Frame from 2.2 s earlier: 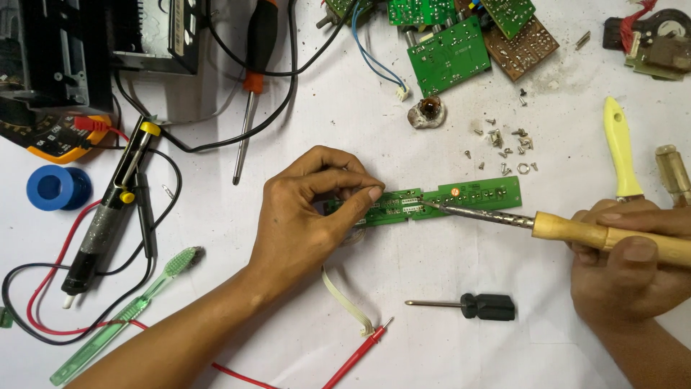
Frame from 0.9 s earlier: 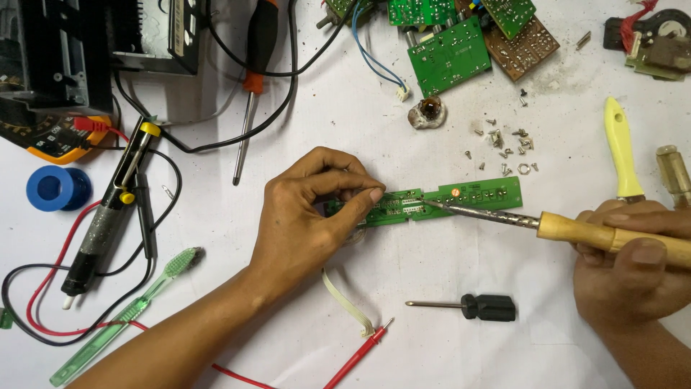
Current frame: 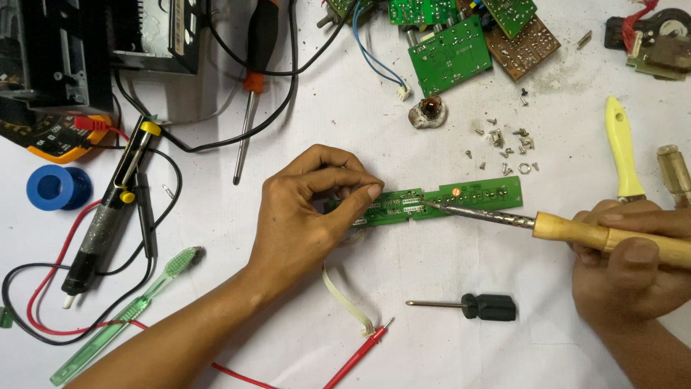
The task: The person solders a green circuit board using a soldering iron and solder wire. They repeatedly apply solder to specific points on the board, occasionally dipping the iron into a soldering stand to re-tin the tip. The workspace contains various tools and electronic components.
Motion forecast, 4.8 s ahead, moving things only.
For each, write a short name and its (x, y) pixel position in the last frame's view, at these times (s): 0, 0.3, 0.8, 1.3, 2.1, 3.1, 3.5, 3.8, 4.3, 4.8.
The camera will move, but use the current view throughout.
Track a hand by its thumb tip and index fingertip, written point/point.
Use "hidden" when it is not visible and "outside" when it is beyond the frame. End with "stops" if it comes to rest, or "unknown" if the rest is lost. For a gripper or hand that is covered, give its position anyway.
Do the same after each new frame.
right hand: (639, 237)/(619, 233) (635, 232)/(612, 235) (641, 241)/(611, 236) (630, 246)/(620, 234) (653, 253)/(623, 236) (632, 255)/(619, 237) (629, 249)/(617, 236) (627, 254)/(616, 232) (629, 251)/(617, 236) (633, 256)/(623, 235)

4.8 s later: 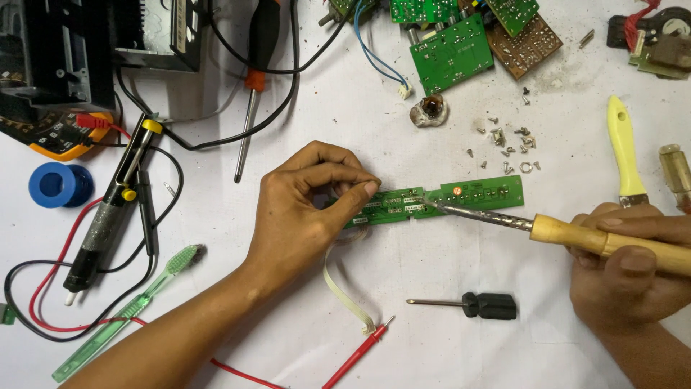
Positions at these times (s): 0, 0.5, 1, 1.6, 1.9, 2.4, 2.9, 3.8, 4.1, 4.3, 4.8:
right hand: (634, 256)/(625, 235) (623, 254)/(620, 236) (624, 253)/(610, 235) (622, 255)/(612, 235) (622, 253)/(613, 235) (631, 259)/(620, 236) (617, 253)/(608, 233) (622, 258)/(623, 226) (639, 256)/(618, 235) (619, 257)/(612, 234) (623, 263)/(613, 239)

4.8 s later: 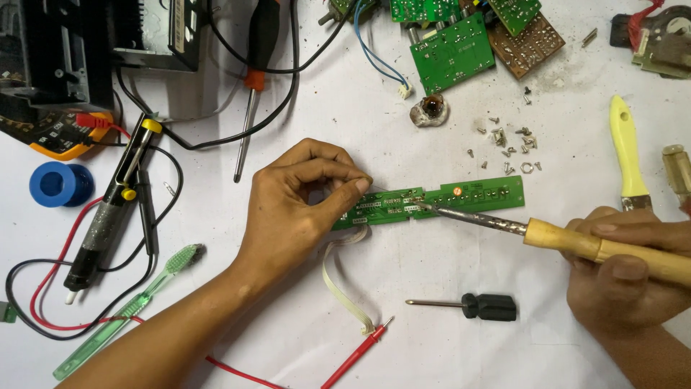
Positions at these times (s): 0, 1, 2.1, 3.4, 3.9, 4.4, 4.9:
soldering iron with wooden handle: (540, 233) (538, 231) (642, 113) (549, 132) (594, 128) (586, 137) (582, 143)
thin solder wire: (381, 187) (382, 186) (390, 101) (403, 98) stops
left hand: (365, 183)/(369, 181) (366, 183)/(370, 181) (369, 104)/(372, 92) (386, 97)/(386, 89) (391, 99)/(393, 92) stops
right hand: (624, 264)/(615, 239) (621, 256)/(610, 235) outside (627, 133)/(627, 133) outside/(664, 132) (687, 154)/(662, 141) (685, 163)/(658, 145)

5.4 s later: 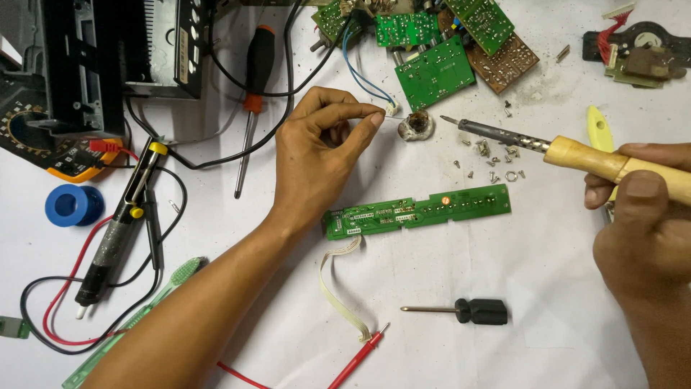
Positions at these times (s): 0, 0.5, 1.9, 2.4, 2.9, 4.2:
soldering iron with wooden handle: (560, 151) (555, 152) (557, 151) (565, 152) (603, 155) (538, 244)
thin solder wire: (393, 118) (395, 118) (393, 116) (392, 116) (379, 142) (372, 206)
left hand: (377, 117)/(379, 109) (379, 117)/(381, 109) (377, 116)/(377, 107) (377, 115)/(376, 107) (357, 139)/(357, 131) (356, 203)/(361, 196)
right hand: (650, 167)/(629, 154) (640, 172)/(627, 155) (643, 168)/(629, 157) (663, 171)/(639, 156) outside/(669, 159) (623, 266)/(603, 251)

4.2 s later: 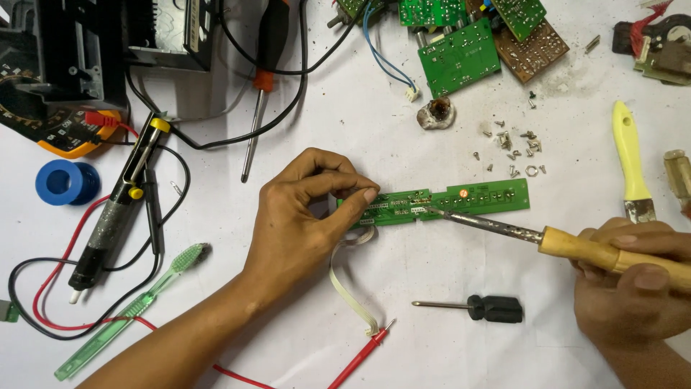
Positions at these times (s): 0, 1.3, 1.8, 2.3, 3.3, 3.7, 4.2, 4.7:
soldering iron with wooden handle: (554, 242) (540, 239) (538, 239) (545, 240) (541, 238) (552, 246) (549, 242) (541, 238)
right hand: (648, 268)/(620, 251) (623, 269)/(613, 248) (618, 273)/(609, 248) (634, 272)/(614, 249) (626, 268)/(614, 249) (650, 284)/(623, 256) (642, 274)/(620, 253) (624, 267)/(612, 246)

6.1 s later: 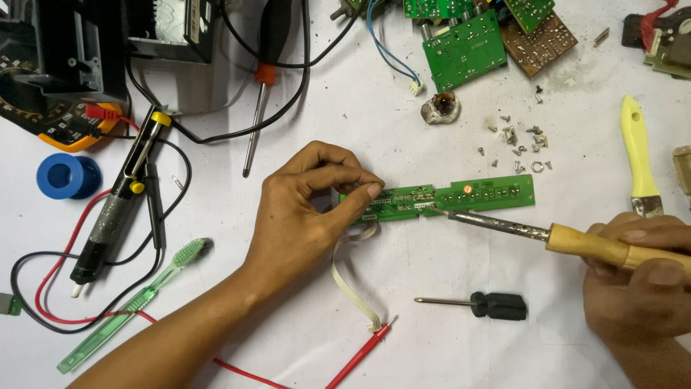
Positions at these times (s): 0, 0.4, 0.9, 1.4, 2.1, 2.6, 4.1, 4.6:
soldering iron with wooden handle: (561, 239) (548, 242) (549, 243) (549, 242) (547, 242) (554, 244) stops
right hand: (664, 268)/(630, 245) (644, 268)/(615, 255) (646, 276)/(625, 252) (644, 275)/(623, 250) (638, 273)/(622, 250) (656, 280)/(629, 247) (666, 287)/(637, 249) (661, 283)/(632, 251)

